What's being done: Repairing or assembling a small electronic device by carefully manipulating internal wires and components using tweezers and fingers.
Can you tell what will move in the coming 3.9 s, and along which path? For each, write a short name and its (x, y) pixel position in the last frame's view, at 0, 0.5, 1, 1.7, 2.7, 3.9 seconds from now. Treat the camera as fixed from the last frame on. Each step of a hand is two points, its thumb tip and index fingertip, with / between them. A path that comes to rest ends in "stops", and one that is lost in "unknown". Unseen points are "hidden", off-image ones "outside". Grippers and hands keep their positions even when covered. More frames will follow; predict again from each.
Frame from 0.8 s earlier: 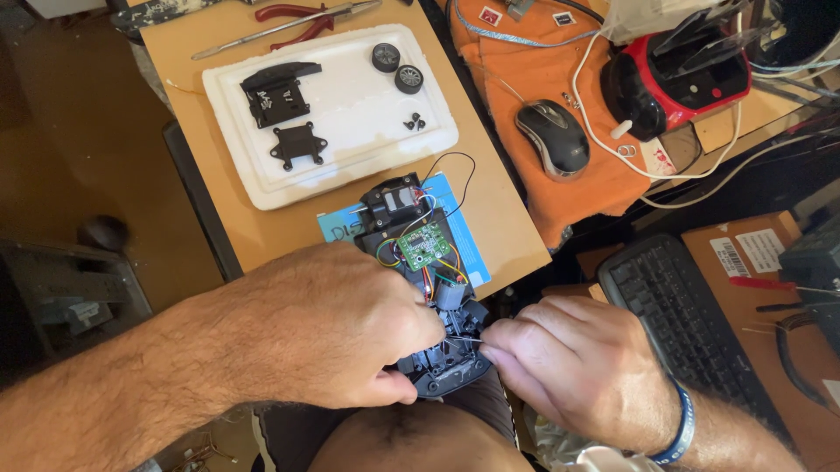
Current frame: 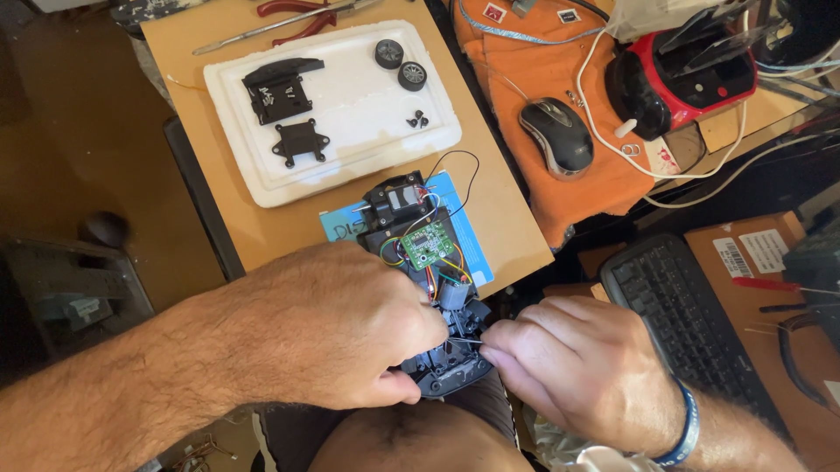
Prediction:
thin metal tweezers: (475, 342) (476, 341) (475, 340) (496, 340) (473, 352) hidden
right hand: (490, 351)/(494, 343) (487, 348)/(495, 342) (493, 347)/(493, 342) (493, 348)/(500, 334) (496, 361)/(492, 350) (470, 394)/(481, 356)

